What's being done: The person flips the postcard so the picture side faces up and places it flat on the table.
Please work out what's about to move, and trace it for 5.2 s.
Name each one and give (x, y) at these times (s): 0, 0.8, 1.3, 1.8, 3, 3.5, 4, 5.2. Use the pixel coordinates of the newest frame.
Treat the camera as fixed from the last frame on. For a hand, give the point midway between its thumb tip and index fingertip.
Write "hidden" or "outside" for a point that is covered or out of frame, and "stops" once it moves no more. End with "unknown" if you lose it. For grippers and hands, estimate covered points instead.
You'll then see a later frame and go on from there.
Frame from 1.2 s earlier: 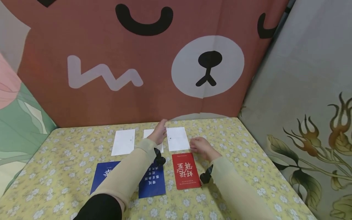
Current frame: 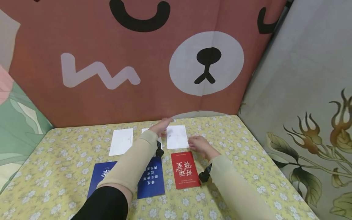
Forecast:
orange postcard with white back: (177, 137) (177, 137) (177, 137) (177, 137) (179, 137) (177, 134) (175, 132) (181, 123)
left hand: (172, 119) (171, 121) (172, 121) (172, 121) (170, 128) (166, 125) (164, 126) (169, 130)
right hand: (190, 139) (191, 139) (190, 137) (189, 137) (191, 136) (189, 136) (188, 138) (199, 118)

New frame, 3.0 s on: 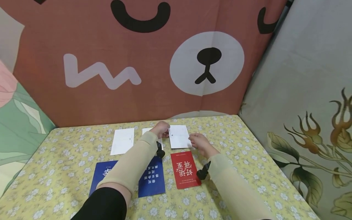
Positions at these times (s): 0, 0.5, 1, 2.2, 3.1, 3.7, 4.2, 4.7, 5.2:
orange postcard with white back: (179, 136) (178, 133) (175, 132) (182, 123) (184, 127) (183, 133) (181, 136) (181, 138) (180, 138)
left hand: (170, 128) (167, 124) (165, 125) (169, 129) (170, 132) (172, 137) (175, 144) (175, 142) (167, 132)
right hand: (191, 136) (190, 136) (188, 138) (199, 118) (201, 119) (196, 126) (191, 128) stops

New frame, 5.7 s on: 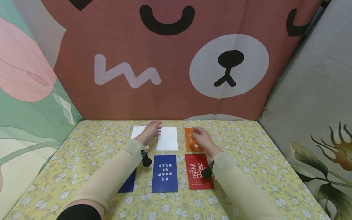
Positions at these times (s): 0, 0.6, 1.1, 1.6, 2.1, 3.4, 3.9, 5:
white postcard with dark lettering: (168, 139) (168, 139) (168, 139) (168, 139) (168, 137) (170, 128) (172, 124) (175, 125)
left hand: (162, 123) (155, 121) (156, 121) (159, 124) (160, 128) (160, 126) (162, 124) (160, 133)
right hand: (194, 130) (179, 139) (179, 139) (179, 139) (179, 140) (182, 130) (187, 122) (193, 118)

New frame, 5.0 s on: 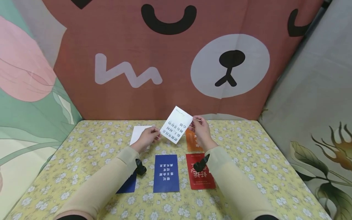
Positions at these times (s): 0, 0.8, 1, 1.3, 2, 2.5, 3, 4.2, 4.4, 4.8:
white postcard with dark lettering: (177, 125) (170, 131) (169, 133) (168, 136) (167, 138) (160, 132) stops
left hand: (161, 133) (157, 141) (158, 143) (159, 148) (157, 150) (150, 137) (129, 132) (132, 138) stops
right hand: (194, 118) (182, 128) (182, 129) (182, 130) (178, 133) (178, 133) (172, 130) (152, 125) stops

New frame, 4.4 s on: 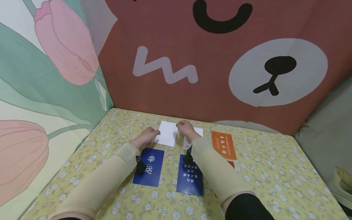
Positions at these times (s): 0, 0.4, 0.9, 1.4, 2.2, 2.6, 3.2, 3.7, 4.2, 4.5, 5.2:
dark green postcard with white back: (166, 134) (166, 134) (166, 134) (166, 135) (166, 134) (166, 134) (167, 131) (167, 127) (165, 118) (163, 118) (163, 126)
left hand: (159, 134) (160, 135) (160, 134) (161, 139) (162, 139) (161, 136) (159, 135) (160, 131) (153, 112) (150, 109) (152, 112)
right hand: (178, 123) (178, 123) (178, 121) (177, 124) (177, 124) (177, 123) (180, 121) (181, 122) (179, 126) (177, 129) (177, 136)

